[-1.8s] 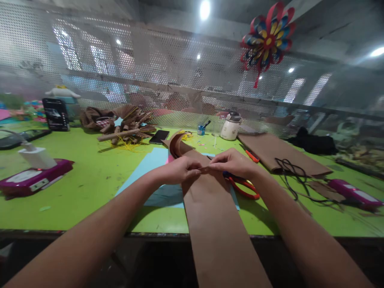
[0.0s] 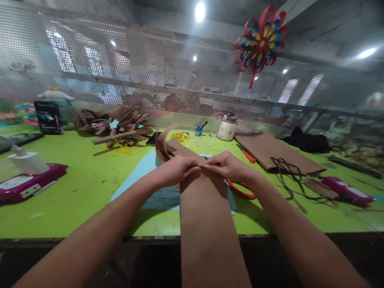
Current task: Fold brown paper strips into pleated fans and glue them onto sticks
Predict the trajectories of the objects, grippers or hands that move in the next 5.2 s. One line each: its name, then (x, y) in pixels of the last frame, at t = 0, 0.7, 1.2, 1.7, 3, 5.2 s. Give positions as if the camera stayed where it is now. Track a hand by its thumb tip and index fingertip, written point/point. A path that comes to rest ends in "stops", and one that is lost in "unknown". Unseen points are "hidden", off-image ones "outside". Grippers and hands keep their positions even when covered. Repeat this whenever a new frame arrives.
brown paper strip with pleated end: (210, 228) (204, 227) (205, 228) (220, 224) (207, 232) (175, 219)
left hand: (200, 169)/(194, 174) (195, 167)/(185, 175) (197, 166)/(187, 174) (199, 163)/(194, 172) (191, 176)/(196, 174) (167, 164)/(165, 167)
right hand: (207, 168)/(209, 175) (214, 166)/(219, 174) (221, 167)/(220, 175) (217, 167)/(207, 156) (207, 175)/(202, 173) (182, 182)/(178, 183)

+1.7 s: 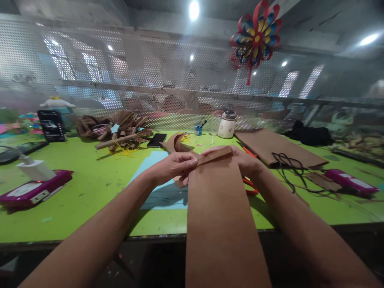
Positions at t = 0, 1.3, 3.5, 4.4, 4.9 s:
brown paper strip with pleated end: (221, 220) (210, 229) (178, 218) (161, 242) (146, 246)
plain brown paper strip: (178, 145) (178, 145) (178, 145) (179, 165) (190, 169)
left hand: (198, 162)/(194, 171) (192, 175)/(197, 173) (168, 165)/(166, 168) (161, 189)/(160, 193) (151, 201)/(150, 206)
right hand: (216, 165)/(205, 155) (207, 174)/(203, 172) (183, 181)/(179, 183) (172, 167)/(177, 164) (169, 191)/(162, 188)

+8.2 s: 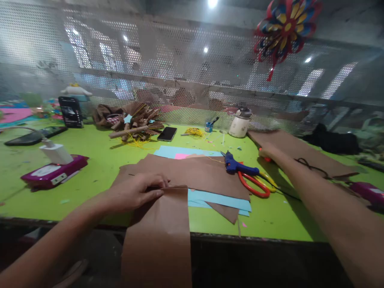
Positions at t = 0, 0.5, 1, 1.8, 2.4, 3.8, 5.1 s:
brown paper strip with pleated end: hidden hidden (189, 235) (219, 221) (220, 227) (217, 229) (224, 228)
small orange-handled scissors: (265, 157) (170, 149) (164, 155) stops
right hand: (261, 155)/(261, 154) (170, 167)/(173, 160) (188, 147)/(186, 154) (222, 164)/(218, 165) (226, 168)/(217, 164) (224, 169)/(217, 164) (226, 164)/(219, 164)

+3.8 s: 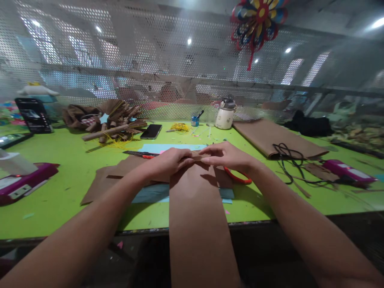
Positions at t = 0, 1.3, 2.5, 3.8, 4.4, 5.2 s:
brown paper strip with pleated end: (199, 222) (206, 220) (221, 216) (221, 218) (223, 219) (198, 222)
left hand: (195, 162)/(193, 164) (195, 158)/(197, 159) (195, 158)/(186, 170) (199, 161)/(200, 170) (187, 139)/(185, 149) (192, 163)/(189, 165)
right hand: (203, 162)/(198, 158) (204, 157)/(200, 158) (210, 153)/(211, 156) (211, 166)/(200, 158) (210, 153)/(202, 154) (206, 162)/(199, 159)

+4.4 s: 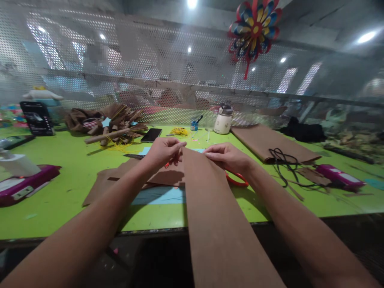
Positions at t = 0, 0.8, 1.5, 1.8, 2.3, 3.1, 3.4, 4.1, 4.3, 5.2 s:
brown paper strip with pleated end: (221, 220) (197, 223) (205, 218) (210, 221) (217, 219) (216, 221) (213, 217) (207, 218) (203, 218) (198, 219)
left hand: (187, 143)/(185, 152) (192, 166)/(188, 168) (194, 158)/(192, 166) (196, 163)/(199, 168) (194, 165)/(201, 165) (197, 166)/(197, 172) (196, 168)/(200, 170) (193, 166)/(190, 170) stops
right hand: (208, 157)/(201, 157) (205, 165)/(198, 162) (205, 162)/(196, 158) (204, 162)/(194, 160) (202, 163)/(195, 162) (208, 164)/(196, 159) (204, 165)/(196, 160) (202, 165)/(199, 165) (202, 164)/(195, 162) (201, 166)/(193, 164)

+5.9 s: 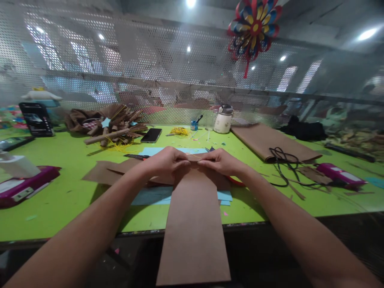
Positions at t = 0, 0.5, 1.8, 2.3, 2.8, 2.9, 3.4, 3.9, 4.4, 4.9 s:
brown paper strip with pleated end: (194, 220) (194, 224) (214, 213) (229, 215) (213, 187) (226, 220) (199, 225) (196, 226) (206, 221) (202, 217)
left hand: (190, 165)/(188, 170) (191, 167)/(190, 170) (190, 162)/(187, 169) (198, 169)/(200, 174) (192, 151)/(194, 161) (195, 163)/(194, 166) (191, 167)/(192, 167) (193, 166)/(194, 167) (195, 167)/(201, 168) (194, 167)/(196, 169)
right hand: (201, 165)/(196, 166) (199, 165)/(200, 171) (214, 149)/(211, 155) (208, 164)/(202, 162) unknown

